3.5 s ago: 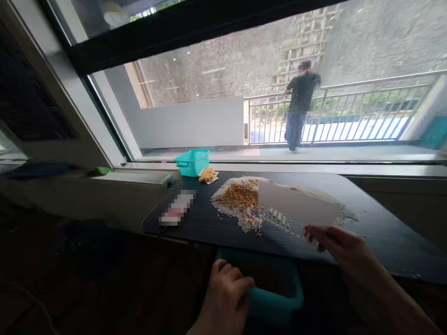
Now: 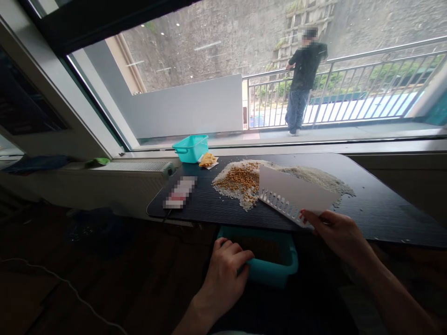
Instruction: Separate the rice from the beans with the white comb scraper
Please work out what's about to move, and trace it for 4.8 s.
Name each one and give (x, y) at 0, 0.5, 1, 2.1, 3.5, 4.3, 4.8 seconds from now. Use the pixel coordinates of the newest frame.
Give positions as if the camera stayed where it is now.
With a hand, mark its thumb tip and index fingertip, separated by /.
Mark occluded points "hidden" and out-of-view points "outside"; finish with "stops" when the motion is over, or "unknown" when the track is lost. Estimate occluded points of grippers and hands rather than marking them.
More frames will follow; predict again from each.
white comb scraper: (295, 195) (295, 196) (296, 205) (278, 185) (279, 188) (289, 194) (287, 192)
right hand: (301, 210)/(302, 219) (305, 212)/(308, 224) (309, 226)/(310, 233) (291, 194)/(290, 197) (293, 195)/(291, 200) (307, 207)/(304, 212) (300, 201)/(298, 205)

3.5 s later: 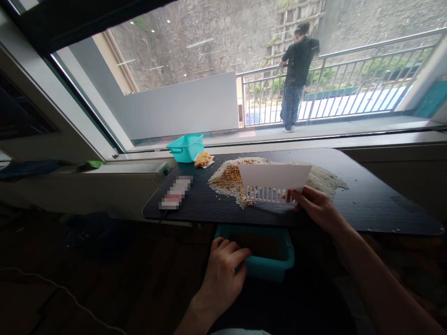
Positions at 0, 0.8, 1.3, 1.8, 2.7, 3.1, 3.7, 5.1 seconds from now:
white comb scraper: (274, 184) (284, 189) (282, 188) (280, 190) (270, 204) (278, 190) (274, 188) (272, 201)
right hand: (288, 190)/(286, 195) (301, 201)/(299, 206) (294, 196)/(293, 200) (295, 200)/(294, 204) (290, 213)/(285, 214) (292, 202)/(290, 205) (288, 199)/(286, 202) (293, 211)/(289, 212)

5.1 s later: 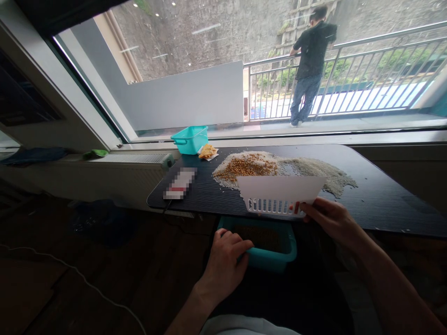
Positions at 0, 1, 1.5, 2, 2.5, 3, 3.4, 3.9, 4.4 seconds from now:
white comb scraper: (278, 195) (298, 177) (304, 171) (299, 177) (277, 195) (309, 186) (305, 182) (313, 174) (317, 175)
right hand: (300, 206)/(295, 207) (306, 194)/(303, 199) (311, 187)/(309, 191) (306, 190)/(306, 197) (293, 208)/(292, 214) (316, 203)/(313, 204) (313, 199)/(311, 203) (322, 189)/(318, 194) (324, 192)/(323, 195)

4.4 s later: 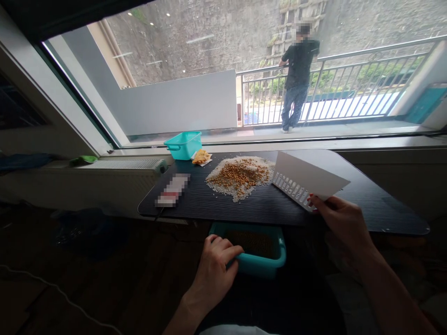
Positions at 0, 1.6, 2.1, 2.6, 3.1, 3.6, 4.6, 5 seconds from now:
white comb scraper: (305, 180) (296, 159) (307, 152) (321, 144) (281, 169) (278, 174) (290, 185) (278, 196)
right hand: (311, 196)/(311, 199) (296, 170)/(297, 175) unknown

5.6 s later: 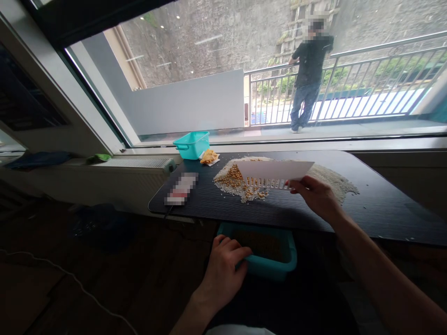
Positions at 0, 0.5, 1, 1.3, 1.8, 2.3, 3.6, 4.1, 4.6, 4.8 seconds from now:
white comb scraper: (272, 173) (256, 174) (258, 179) (259, 181) (304, 190) (309, 190) (317, 200) (309, 207) (306, 193) (305, 188)
right hand: (288, 181)/(287, 183) (270, 179)/(270, 179) (273, 184)/(273, 185) (276, 187)/(277, 188) (318, 203)/(318, 206) (327, 208)/(327, 211) (334, 217)/(335, 221) (323, 226)/(324, 227) unknown

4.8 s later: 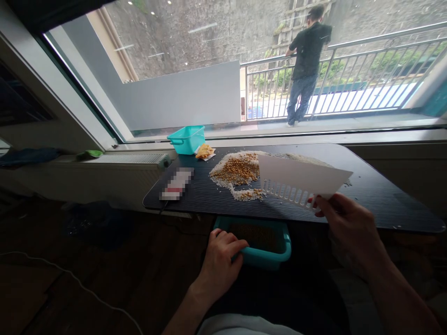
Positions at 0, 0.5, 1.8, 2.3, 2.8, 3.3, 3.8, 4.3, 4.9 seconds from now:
white comb scraper: (300, 181) (293, 183) (281, 191) (272, 189) (254, 195) (301, 186) (273, 180) (276, 184) (283, 186)
right hand: (314, 197)/(313, 201) (306, 195)/(306, 199) (297, 203)/(297, 206) (287, 201)/(288, 205) (272, 203)/(273, 207) (313, 200)/(312, 205) (287, 191)/(289, 195) (291, 194)/(292, 199) (297, 199)/(296, 202)

